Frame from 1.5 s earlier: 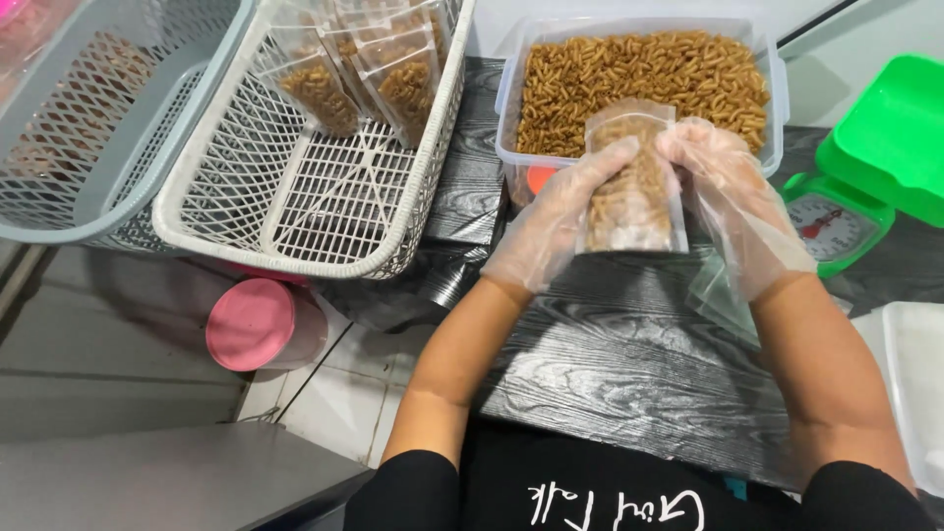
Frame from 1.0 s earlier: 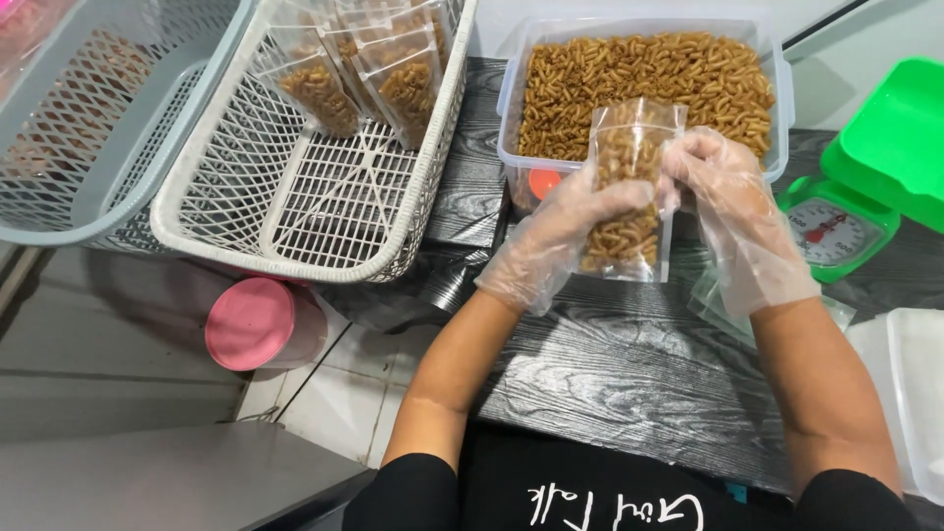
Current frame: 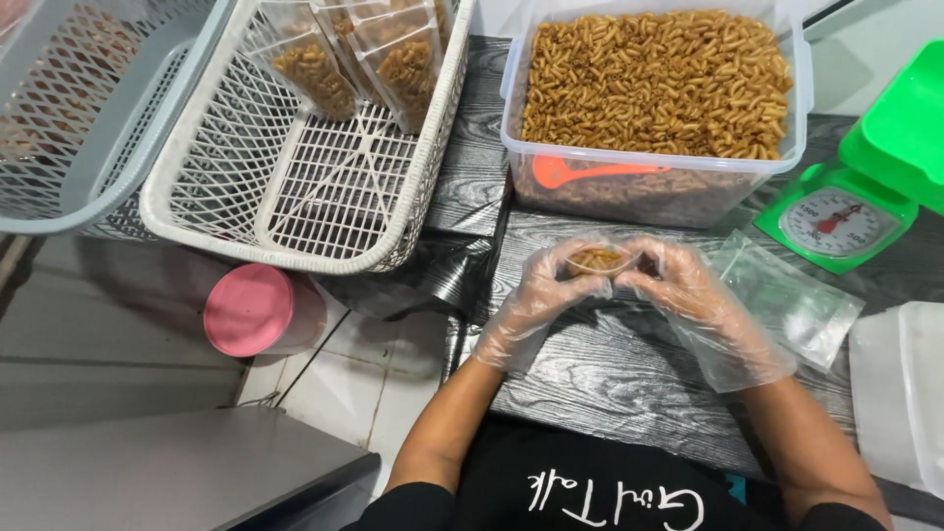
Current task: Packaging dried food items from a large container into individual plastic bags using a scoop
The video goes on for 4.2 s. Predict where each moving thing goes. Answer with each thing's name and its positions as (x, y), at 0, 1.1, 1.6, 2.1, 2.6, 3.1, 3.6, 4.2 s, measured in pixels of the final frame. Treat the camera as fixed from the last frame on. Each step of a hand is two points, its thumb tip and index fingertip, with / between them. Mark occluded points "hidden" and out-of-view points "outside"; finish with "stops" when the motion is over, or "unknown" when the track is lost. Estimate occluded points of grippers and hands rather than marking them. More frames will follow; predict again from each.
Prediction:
clear plastic pouch filled with brown dried snacks: (597, 265) (652, 185) (623, 228) (599, 272) (599, 277) (689, 244) outside outside
left hand: (625, 287)/(616, 242) (659, 158)/(682, 157) (650, 260)/(642, 199) (618, 299)/(607, 247) (623, 318)/(612, 269) (627, 297)/(631, 270) (642, 287)/(641, 276) (641, 288)/(642, 272)
right hand: (614, 278)/(614, 258) (679, 147)/(679, 154) (650, 238)/(654, 234) (629, 277)/(629, 257) (636, 266)/(635, 261) (760, 229)/(760, 223) outside outside

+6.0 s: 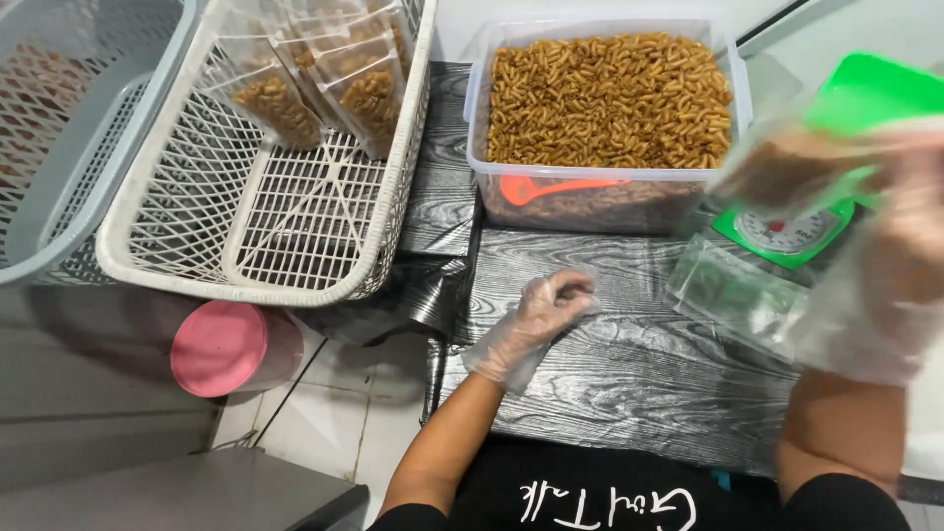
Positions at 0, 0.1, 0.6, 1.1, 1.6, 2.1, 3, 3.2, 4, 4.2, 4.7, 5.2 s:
clear plastic pouch filled with brown dried snacks: (782, 170) (681, 219) (567, 279) (575, 293) (575, 293) (567, 308) (560, 314) (559, 315) (565, 319) (562, 321) (565, 325) (570, 334)
left hand: (596, 304)/(593, 276) (589, 305)/(581, 264) (586, 284)/(576, 247) (606, 290)/(597, 276) (577, 272)/(577, 267) (566, 261)/(575, 260) (556, 264)/(552, 269) (558, 267)/(555, 269) (560, 272)/(559, 277) (566, 274)/(561, 272) (578, 280)/(573, 279) (592, 289)/(583, 291)
right hand: (848, 135)/(843, 157) (746, 176)/(753, 189) (593, 269)/(590, 256) (602, 275)/(605, 271) (602, 274)/(606, 274) (587, 266)/(587, 265) (590, 278)/(583, 274) (589, 278)/(584, 275) (585, 281)/(583, 279) (581, 285)/(579, 284) (586, 289)/(584, 286) (578, 298)/(576, 295)

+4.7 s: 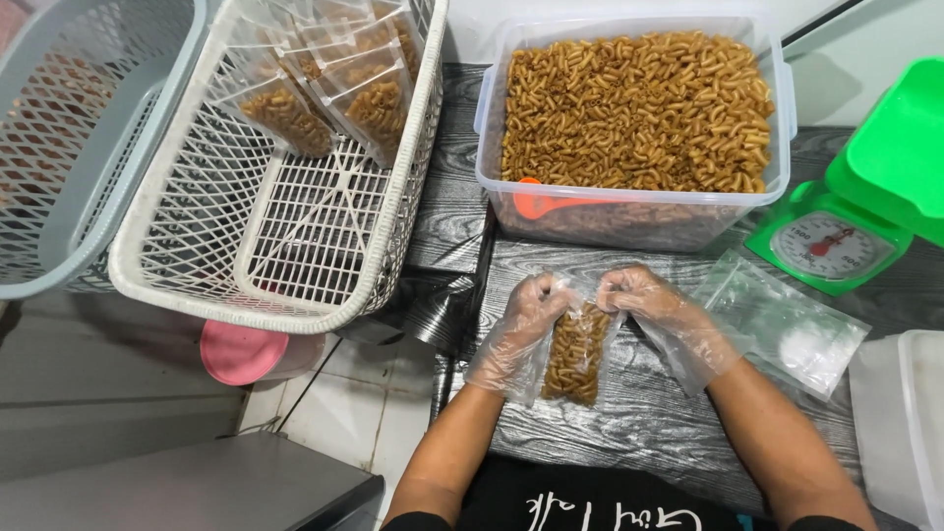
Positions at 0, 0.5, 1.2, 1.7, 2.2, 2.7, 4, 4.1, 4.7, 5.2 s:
clear plastic pouch filled with brown dried snacks: (575, 344) (579, 354) (578, 310) (586, 302) (602, 286) stops
left hand: (589, 299)/(584, 297) (603, 312)/(595, 311) (599, 322)/(595, 278) (556, 281)/(554, 266) (545, 299)/(543, 288) (563, 295)/(560, 289) (559, 293)/(558, 286) (558, 297)/(557, 291) (558, 293)/(555, 279) (556, 302)/(547, 284)
right hand: (600, 305)/(598, 302) (591, 315)/(589, 312) (609, 273)/(605, 273) (617, 270)/(622, 268) (654, 265)/(660, 272) (655, 265)/(661, 271) (653, 263)/(654, 270) (652, 263)/(655, 271) stops

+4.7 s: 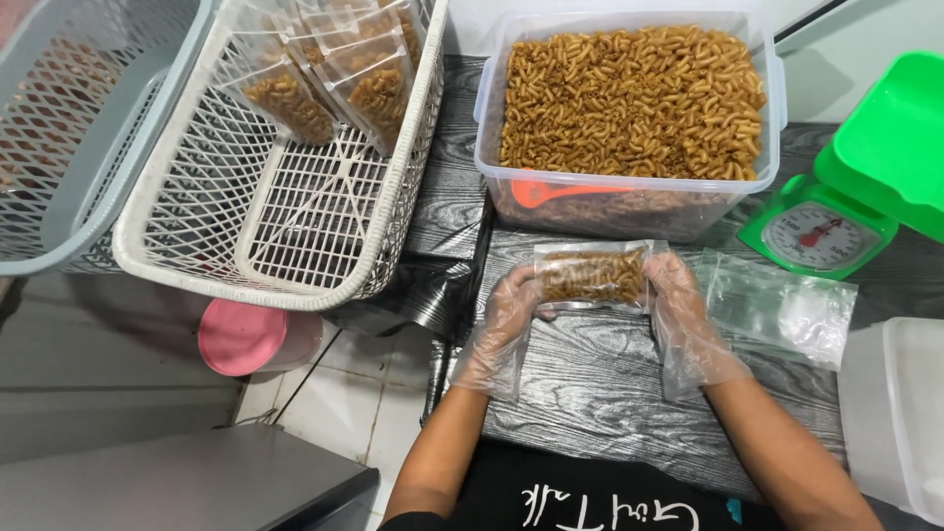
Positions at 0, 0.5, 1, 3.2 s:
left hand: (552, 283)/(550, 271) (550, 293)/(542, 276) (533, 285)/(537, 279) (198, 202)/(123, 170)

